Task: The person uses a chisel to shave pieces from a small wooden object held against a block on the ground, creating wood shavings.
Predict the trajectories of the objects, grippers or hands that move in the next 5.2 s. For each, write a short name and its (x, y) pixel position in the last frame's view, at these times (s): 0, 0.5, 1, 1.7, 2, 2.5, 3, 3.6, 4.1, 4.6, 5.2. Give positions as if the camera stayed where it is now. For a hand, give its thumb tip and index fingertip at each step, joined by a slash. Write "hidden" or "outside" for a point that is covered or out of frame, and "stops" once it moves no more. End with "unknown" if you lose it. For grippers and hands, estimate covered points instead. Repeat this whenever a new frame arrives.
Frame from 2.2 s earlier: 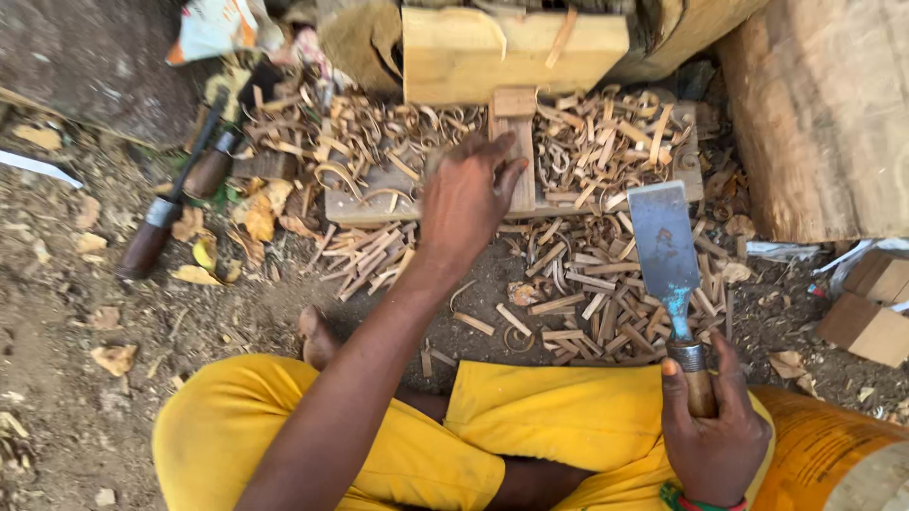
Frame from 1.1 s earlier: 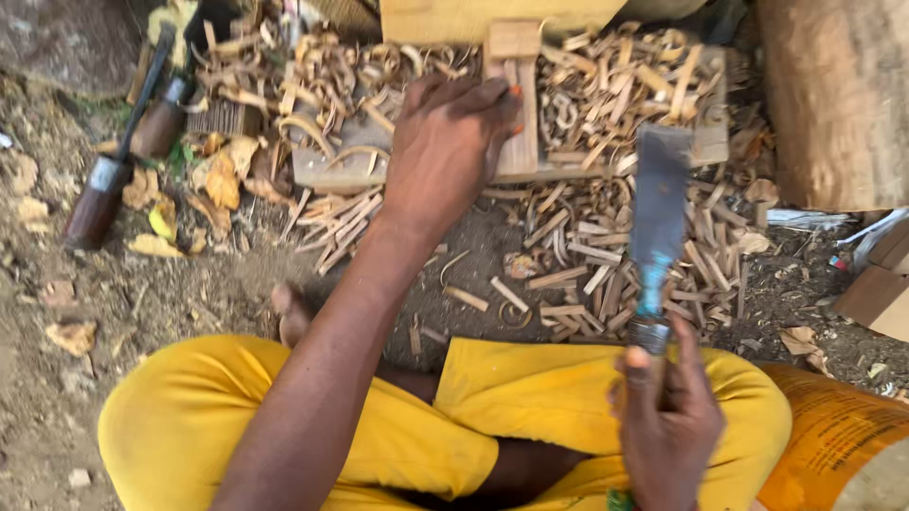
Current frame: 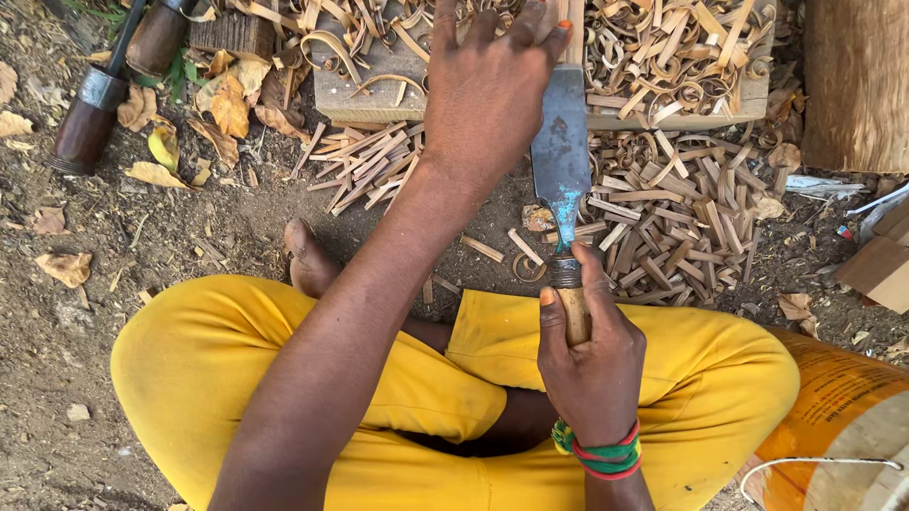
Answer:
wide flat chisel with wooden handle: (564, 209) (568, 206) (567, 208) (561, 202) (558, 142) (622, 206) (572, 207) (570, 203) (562, 189) (599, 140) (586, 222)
left hand: (509, 62)/(559, 35) (510, 65)/(558, 36) (505, 73)/(555, 41) (564, 165)/(564, 118) (561, 112)/(569, 68) (514, 80)/(555, 38) (549, 94)/(556, 50) (517, 76)/(559, 39) (561, 162)/(563, 129) (511, 110)/(544, 58) (524, 68)/(550, 52)
right hand: (547, 290)/(577, 244) (549, 289)/(582, 243) (549, 292)/(578, 242) (540, 291)/(572, 232) (535, 231)/(572, 171) (589, 285)/(622, 237) (557, 289)/(583, 248) (552, 285)/(573, 240) (543, 276)/(572, 217) (559, 224)/(585, 171) (561, 293)/(587, 255)

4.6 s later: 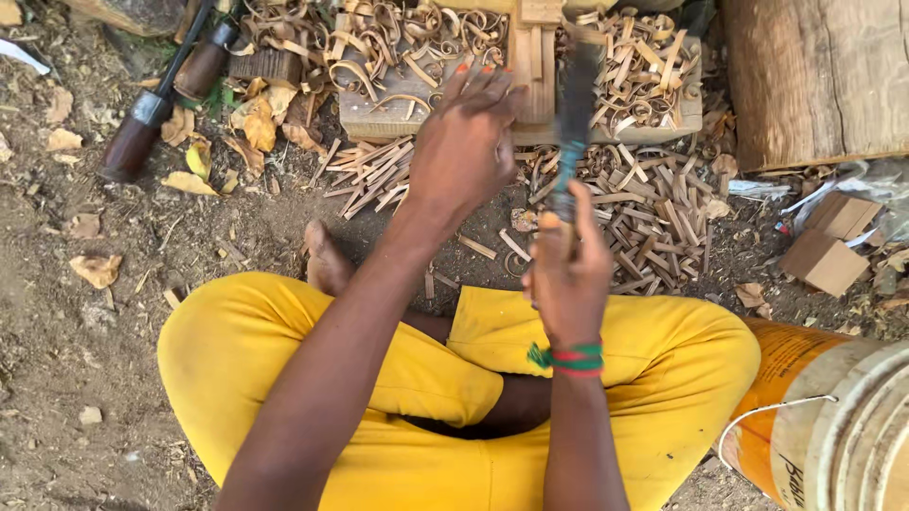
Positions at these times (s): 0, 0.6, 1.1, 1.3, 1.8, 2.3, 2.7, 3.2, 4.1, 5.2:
wide flat chisel with wooden handle: (571, 153) (564, 226) (558, 222) (555, 219) (550, 203) (551, 200) (541, 160) (607, 177) (562, 216) (558, 207)
left hand: (496, 133)/(522, 91) (506, 100)/(526, 87) (513, 94)/(527, 77) (501, 104)/(530, 75) (494, 98)/(533, 74) (491, 105)/(531, 70) (536, 148)/(535, 117) (500, 95)/(523, 51) (523, 94)/(533, 81) (503, 94)/(532, 76)
right hand: (542, 223)/(561, 180) (547, 288)/(567, 255) (541, 288)/(562, 251) (539, 283)/(560, 245) (536, 271)/(558, 233) (541, 269)/(555, 226) (529, 240)/(553, 194) (575, 244)/(590, 209) (545, 283)/(570, 244) (546, 277)/(570, 242)

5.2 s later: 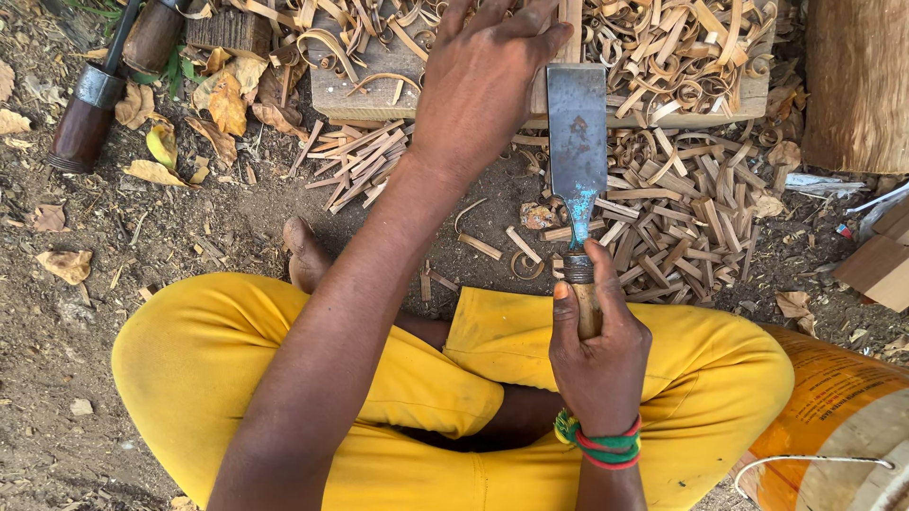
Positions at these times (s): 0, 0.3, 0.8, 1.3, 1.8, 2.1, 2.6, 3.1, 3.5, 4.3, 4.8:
wide flat chisel with wooden handle: (579, 203) (577, 204) (576, 199) (577, 197) (573, 199) (573, 198) (581, 195) (566, 159) (570, 121) (587, 215) (580, 215)
left hand: (521, 59)/(558, 36) (515, 65)/(558, 36) (518, 69)/(558, 32) (512, 68)/(559, 33) (516, 72)/(559, 30) (513, 72)/(558, 32) (516, 75)/(563, 26) (566, 129)/(568, 90) (566, 126)/(603, 65) (512, 60)/(554, 7) (496, 63)/(533, 6)
right hand: (559, 284)/(591, 244) (556, 283)/(585, 244) (558, 283)/(589, 242) (559, 283)/(588, 241) (557, 287)/(586, 245) (555, 283)/(586, 243) (570, 276)/(589, 236) (554, 252)/(578, 200) (549, 204)/(578, 154) (568, 286)/(587, 252) (563, 289)/(581, 253)

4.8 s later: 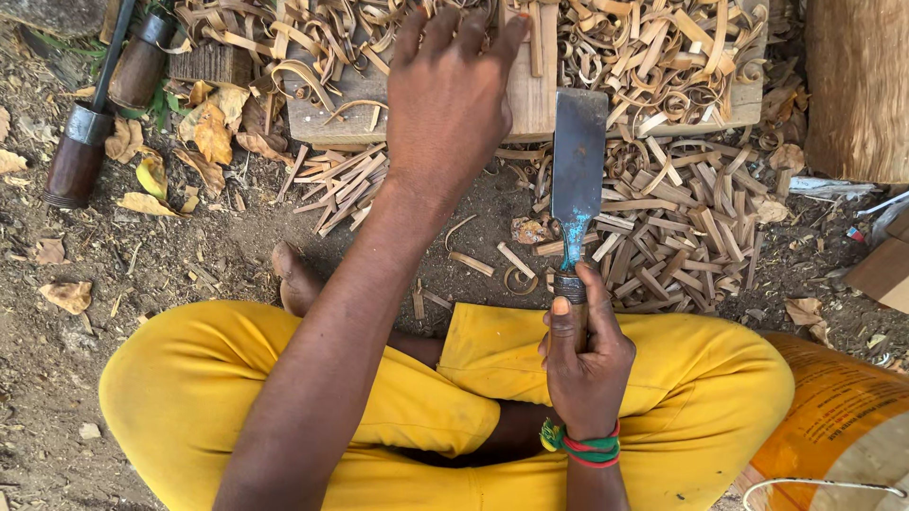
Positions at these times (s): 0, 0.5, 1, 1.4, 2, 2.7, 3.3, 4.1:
left hand: (481, 77)/(514, 19) (476, 59)/(514, 21) (514, 42)/(514, 6) (449, 41)/(454, 35) (486, 46)/(488, 41) (547, 74)/(533, 43) (498, 82)/(539, 48) (537, 117)/(528, 77)

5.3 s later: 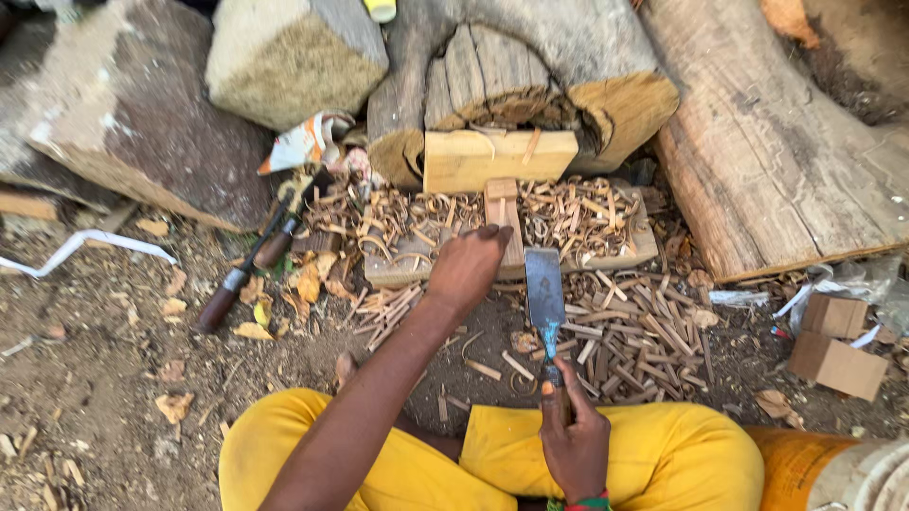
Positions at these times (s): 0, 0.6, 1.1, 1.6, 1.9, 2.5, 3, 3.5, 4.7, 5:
wide flat chisel with wooden handle: (548, 334) (554, 337) (553, 336) (548, 339) (537, 338) (539, 339) (542, 327) (532, 326) (533, 326) (529, 315)
left hand: (466, 252)/(498, 232) (511, 245)/(520, 236) (503, 242)/(508, 229) (504, 242)/(506, 230) (496, 242)/(505, 231) (488, 242)/(511, 227) (492, 245)/(510, 224) (487, 243)/(510, 225) (488, 248)/(514, 225) (501, 248)/(510, 230)
right hand: (546, 389)/(557, 360) (550, 393)/(561, 365) (549, 395)/(561, 366) (543, 399)/(557, 369) (530, 400)/(548, 366) (533, 400)/(551, 367) (540, 391)/(556, 356) (531, 387)/(545, 350) (533, 388)/(542, 350) (527, 375)/(534, 338)

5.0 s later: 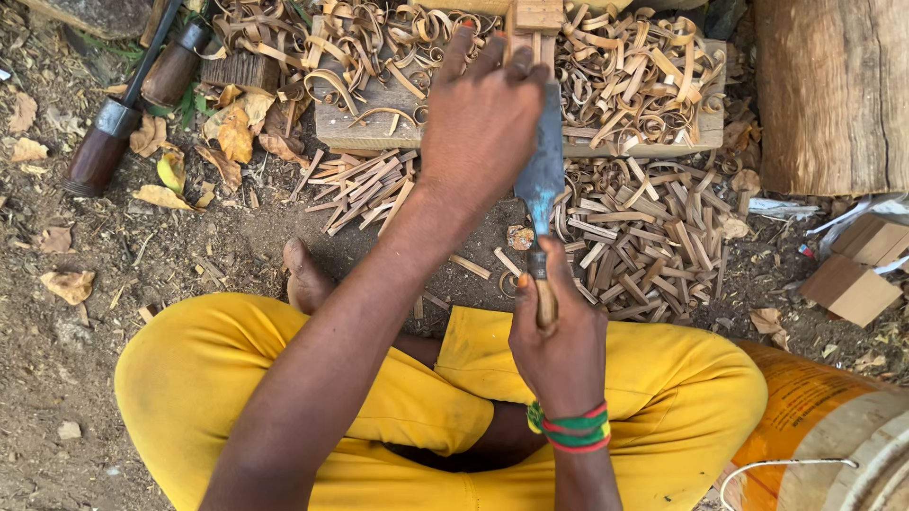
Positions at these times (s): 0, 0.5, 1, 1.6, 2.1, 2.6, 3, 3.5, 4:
wide flat chisel with wooden handle: (541, 206) (526, 152) (577, 239) (548, 237) (548, 217) (547, 220) (559, 230) (552, 228) (551, 228)
small thin wooden strip: (537, 53) (535, 53) (532, 54) (525, 54) (531, 55) (533, 55) (535, 50) (519, 51) (515, 52)
left hand: (514, 106)/(531, 79) (462, 76)/(475, 72) (515, 91)/(529, 80) (512, 96)/(523, 82) (516, 127)/(527, 82) (499, 100)/(530, 79) (514, 93)/(547, 60) (500, 94)/(518, 83) (503, 105)/(504, 86)
right hand: (527, 279)/(542, 235) (510, 231)/(527, 179) (553, 307)/(576, 270) (531, 306)/(552, 268) (535, 291)/(556, 252) (537, 290)/(556, 248) (546, 299)/(564, 261) (538, 298)/(556, 262) (535, 300)/(553, 262)

